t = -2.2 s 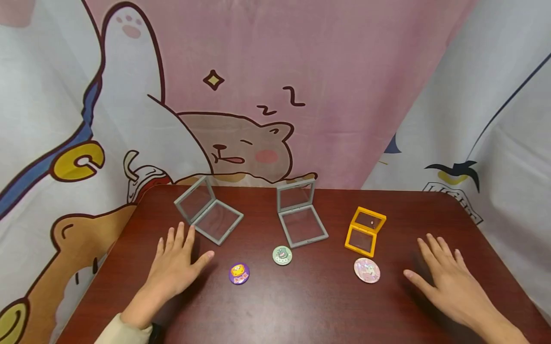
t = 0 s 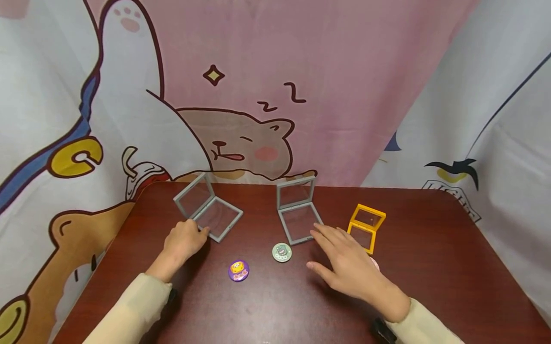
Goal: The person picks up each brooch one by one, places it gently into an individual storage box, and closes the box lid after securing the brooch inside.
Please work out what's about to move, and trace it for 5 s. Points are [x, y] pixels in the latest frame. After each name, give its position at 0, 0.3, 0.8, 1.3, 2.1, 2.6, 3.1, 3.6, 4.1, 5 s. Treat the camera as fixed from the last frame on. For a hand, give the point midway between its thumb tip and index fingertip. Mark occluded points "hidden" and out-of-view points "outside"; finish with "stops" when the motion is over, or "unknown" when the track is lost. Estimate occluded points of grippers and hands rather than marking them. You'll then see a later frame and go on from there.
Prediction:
gray hinged display box: [209, 209] [209, 209] [209, 209] [209, 210] [211, 215] [213, 219] [214, 226] [216, 236] [219, 242] [222, 245]
purple and yellow brooch: [238, 270] [238, 270] [238, 270] [238, 270] [237, 274] [243, 264] [242, 258] [240, 254] [234, 253] [222, 256]
left hand: [208, 236] [209, 235] [209, 236] [207, 237] [207, 240] [208, 244] [208, 249] [208, 256] stops
right hand: [315, 250] [297, 254] [267, 265] [245, 270] [243, 278] [246, 267] [243, 258] [242, 254] [236, 253] [226, 257]

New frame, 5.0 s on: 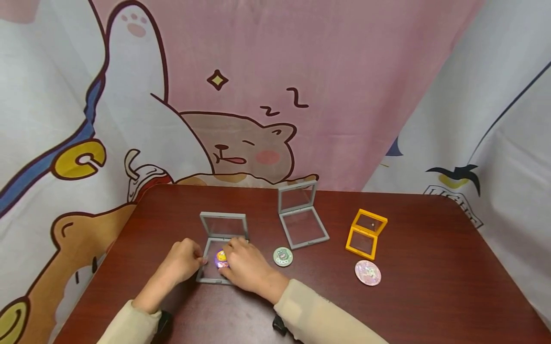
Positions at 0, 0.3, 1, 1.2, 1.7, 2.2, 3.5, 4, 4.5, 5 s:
gray hinged display box: [223, 248] [222, 248] [222, 249] [223, 249] [223, 250] [222, 252] [222, 260] stops
left hand: [208, 263] [208, 263] [209, 264] [209, 264] [209, 264] [208, 266] [201, 269] [199, 273] [202, 268] [206, 274]
right hand: [227, 261] [227, 262] [242, 234] [244, 225] [249, 219] [247, 229] [242, 265] [242, 271] [244, 278] [244, 280]

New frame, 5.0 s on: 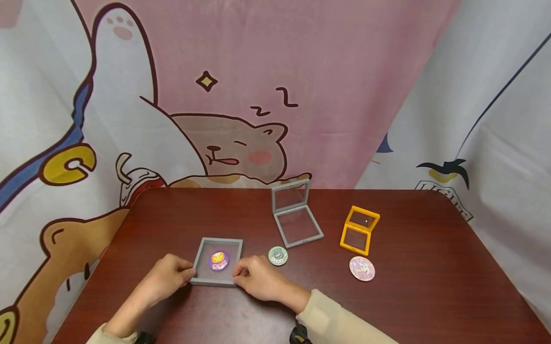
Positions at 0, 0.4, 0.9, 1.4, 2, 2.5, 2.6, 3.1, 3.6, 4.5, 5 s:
left hand: [200, 276] [199, 276] [197, 279] [199, 278] [195, 276] [208, 247] [211, 244] [234, 228] [255, 226] [276, 231] [280, 230]
right hand: [239, 281] [239, 281] [238, 282] [255, 268] [298, 248] [332, 245] [337, 245] [357, 255] [365, 264] [365, 272] [366, 275]

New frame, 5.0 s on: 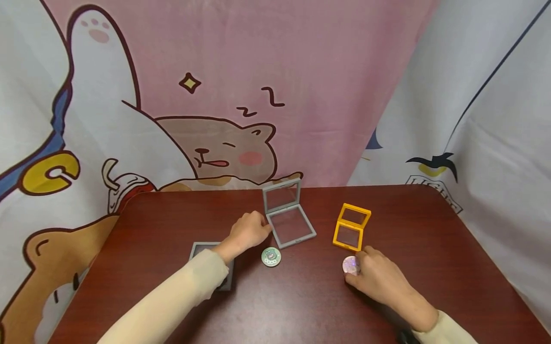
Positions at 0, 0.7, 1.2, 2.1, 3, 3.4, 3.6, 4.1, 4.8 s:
round pink brooch: [353, 266] [352, 260] [341, 249] [321, 229] [293, 226] [290, 232] stops
left hand: [272, 231] [282, 237] [281, 238] stops
right hand: [359, 273] [359, 264] [348, 247] [328, 230] [300, 228] [297, 238] [296, 238] [297, 231] [315, 197]

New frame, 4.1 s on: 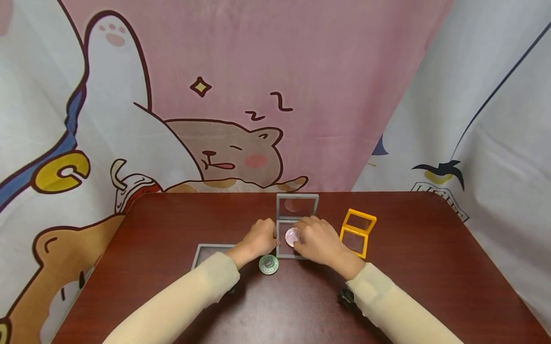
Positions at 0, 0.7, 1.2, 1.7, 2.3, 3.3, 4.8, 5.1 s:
gray hinged display box: [297, 226] [297, 227] [297, 228] [297, 232] [297, 237] stops
right hand: [302, 235] [321, 201] [322, 201] [323, 207] [321, 225] [320, 244] [321, 249] [321, 249]

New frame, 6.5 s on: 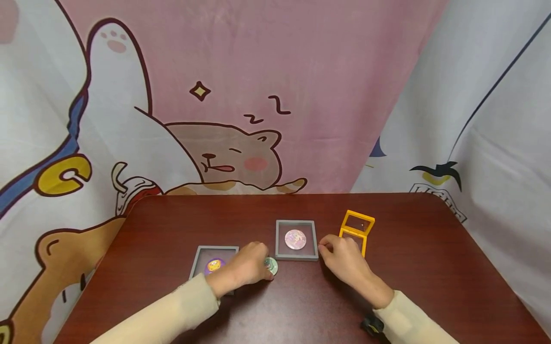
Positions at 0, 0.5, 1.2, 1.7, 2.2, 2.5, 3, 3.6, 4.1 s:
small orange hinged box: [356, 234] [356, 234] [356, 234] [355, 235] [353, 235] [352, 237] [353, 244] [351, 256] [347, 264]
round green brooch: [269, 267] [269, 266] [267, 262] [267, 251] [274, 246] [281, 246] [295, 249] [314, 255] [324, 261]
left hand: [273, 276] [271, 274] [269, 273] [273, 260] [283, 251] [290, 250] [304, 253] [323, 261] [334, 267]
right hand: [326, 247] [358, 230] [380, 221] [377, 230] [374, 234] [373, 238] [374, 246] [371, 257] [367, 264]

